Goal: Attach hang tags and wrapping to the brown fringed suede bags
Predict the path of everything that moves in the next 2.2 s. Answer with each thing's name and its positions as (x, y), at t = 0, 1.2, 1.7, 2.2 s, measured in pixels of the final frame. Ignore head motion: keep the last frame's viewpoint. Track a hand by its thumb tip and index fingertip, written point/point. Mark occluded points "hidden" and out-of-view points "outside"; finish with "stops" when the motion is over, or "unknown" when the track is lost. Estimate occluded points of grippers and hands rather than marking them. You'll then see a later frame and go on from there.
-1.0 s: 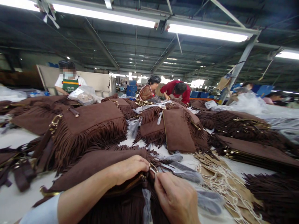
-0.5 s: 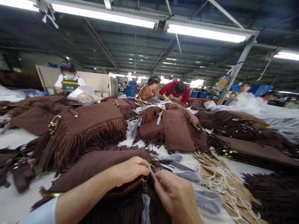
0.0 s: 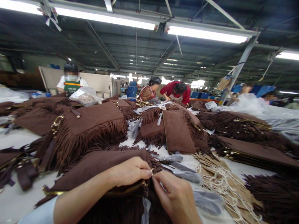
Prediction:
left hand: (150, 177)/(147, 184) (151, 168)/(152, 165) (151, 171)/(152, 176) (154, 171)/(153, 176)
right hand: (157, 177)/(156, 188) (154, 164)/(159, 176) (157, 165)/(158, 176) (158, 164)/(161, 175)

